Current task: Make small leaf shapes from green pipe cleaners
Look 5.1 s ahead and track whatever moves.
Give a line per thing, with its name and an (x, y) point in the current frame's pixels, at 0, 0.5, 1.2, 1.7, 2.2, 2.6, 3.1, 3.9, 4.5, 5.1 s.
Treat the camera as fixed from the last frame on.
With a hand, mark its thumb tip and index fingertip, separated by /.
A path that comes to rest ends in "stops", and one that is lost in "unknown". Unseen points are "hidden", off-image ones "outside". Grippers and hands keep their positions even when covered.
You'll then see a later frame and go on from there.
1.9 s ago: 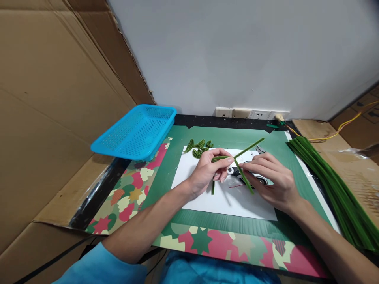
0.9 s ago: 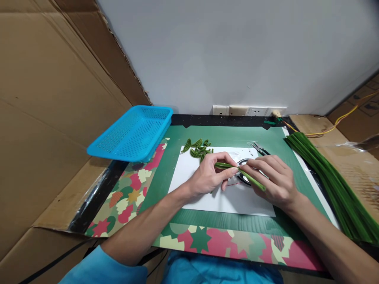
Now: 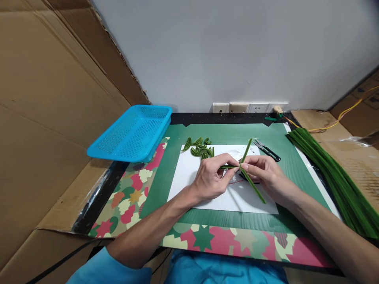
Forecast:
green pipe cleaner: (240, 166) (240, 161) (242, 164) (241, 166) (240, 157) (241, 161) (242, 161) (242, 162) (248, 155) (235, 163)
left hand: (237, 169)/(239, 170) (243, 162)/(238, 163) (248, 168)/(239, 167) (239, 168)/(240, 169) (241, 160)/(239, 159) (245, 162)/(243, 164) (246, 163)/(241, 168) (244, 167)/(240, 173) (236, 152)/(230, 154) (238, 157)/(234, 157)
right hand: (242, 166)/(247, 175) (252, 161)/(248, 155) (249, 166)/(243, 167) (241, 165)/(246, 176) (250, 162)/(247, 162) (249, 165)/(243, 160) (254, 165)/(243, 163) (244, 164)/(245, 166) (250, 155)/(248, 149) (236, 165)/(234, 178)

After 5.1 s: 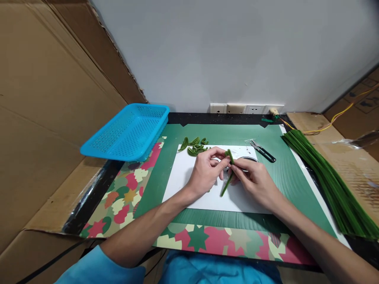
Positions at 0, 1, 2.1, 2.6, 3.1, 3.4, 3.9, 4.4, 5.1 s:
green pipe cleaner: (230, 164) (248, 154) (237, 159) (240, 166) (233, 159) (234, 160) (230, 160) (231, 158) (228, 160)
left hand: (233, 158)/(230, 158) (245, 174)/(243, 163) (238, 163)/(233, 165) (240, 167)/(236, 169) (237, 162)/(235, 161) (239, 163)/(235, 165) (232, 162)/(230, 163) (234, 161)/(232, 161) (231, 160)/(228, 164)
right hand: (231, 166)/(229, 178) (250, 149)/(245, 155) (232, 167)/(236, 180) (230, 175)/(233, 185) (240, 157)/(241, 160) (240, 158)/(241, 154) (239, 158)/(240, 147) (239, 155)/(238, 159) (233, 161)/(233, 161)

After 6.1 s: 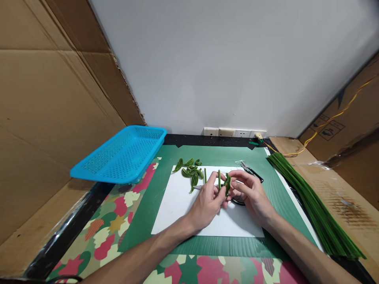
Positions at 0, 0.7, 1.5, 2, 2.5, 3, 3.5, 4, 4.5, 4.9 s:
left hand: (230, 185)/(226, 185) (233, 184)/(229, 189) (229, 178)/(225, 181) (231, 184)/(228, 187) (233, 185)/(230, 191) (235, 190)/(231, 193) (232, 184)/(227, 186) (234, 184)/(229, 186) (228, 180)/(226, 173) (227, 179)/(230, 175)
right hand: (231, 182)/(228, 177) (230, 177)/(231, 181) (230, 179)/(228, 181) (228, 186)/(226, 181) (230, 187)/(229, 180) (231, 187)/(231, 187) (233, 183)/(230, 177) (234, 182)/(232, 177) (235, 180)/(237, 179) (237, 180)/(235, 171)

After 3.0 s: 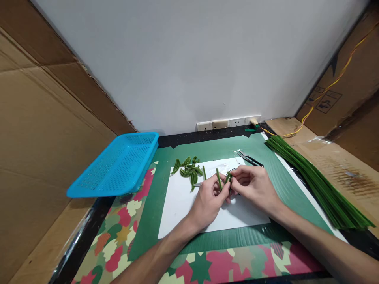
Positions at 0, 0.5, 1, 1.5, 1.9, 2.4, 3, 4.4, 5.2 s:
left hand: (234, 184)/(231, 187) (229, 177)/(225, 181) (230, 177)/(227, 180) (224, 174)/(222, 167) (223, 173)/(227, 169) (226, 173)/(228, 170) (227, 176)/(232, 174) (231, 179)/(230, 192) (230, 177)/(231, 183)
right hand: (229, 181)/(229, 181) (230, 177)/(226, 171) (230, 175)/(228, 171) (230, 174)/(234, 172) (232, 174)/(230, 164) (230, 183)/(227, 164) (230, 179)/(231, 168) (231, 179)/(230, 168) (234, 180)/(233, 181)

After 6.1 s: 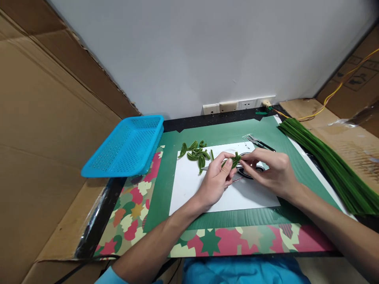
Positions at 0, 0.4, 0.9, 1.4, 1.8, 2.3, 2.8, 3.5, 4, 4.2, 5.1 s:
left hand: (236, 159)/(237, 161) (240, 162)/(235, 166) (240, 162)/(233, 168) (238, 160)/(231, 167) (238, 160)/(231, 166) (241, 161)/(229, 165) (238, 160)/(232, 162) (236, 159)/(229, 164) (240, 162)/(232, 167) (240, 164)/(232, 168) (243, 168)/(236, 170)
right hand: (244, 162)/(241, 164) (244, 160)/(240, 161) (243, 162)/(244, 168) (245, 159)/(242, 160) (244, 158)/(239, 161) (243, 161)/(238, 163) (243, 161)/(239, 163) (240, 163)/(233, 152) (241, 165)/(235, 160) (240, 167)/(235, 165) (242, 169)/(243, 175)

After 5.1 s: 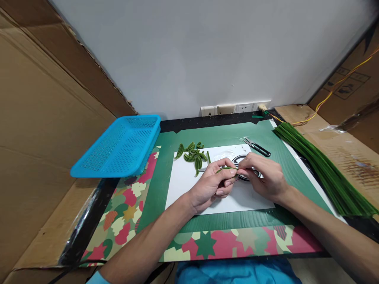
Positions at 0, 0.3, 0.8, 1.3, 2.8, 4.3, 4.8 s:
left hand: (240, 170)/(233, 172) (238, 169)/(231, 172) (234, 168)/(227, 170) (237, 166)/(231, 171) (243, 170)/(236, 176) (243, 176)/(235, 179) (236, 170)/(232, 175)
right hand: (239, 171)/(240, 176) (239, 172)/(237, 171) (248, 164)/(238, 166) (248, 166)/(240, 168) (240, 172)/(237, 172) (243, 177)/(241, 179) (248, 172)/(240, 172)

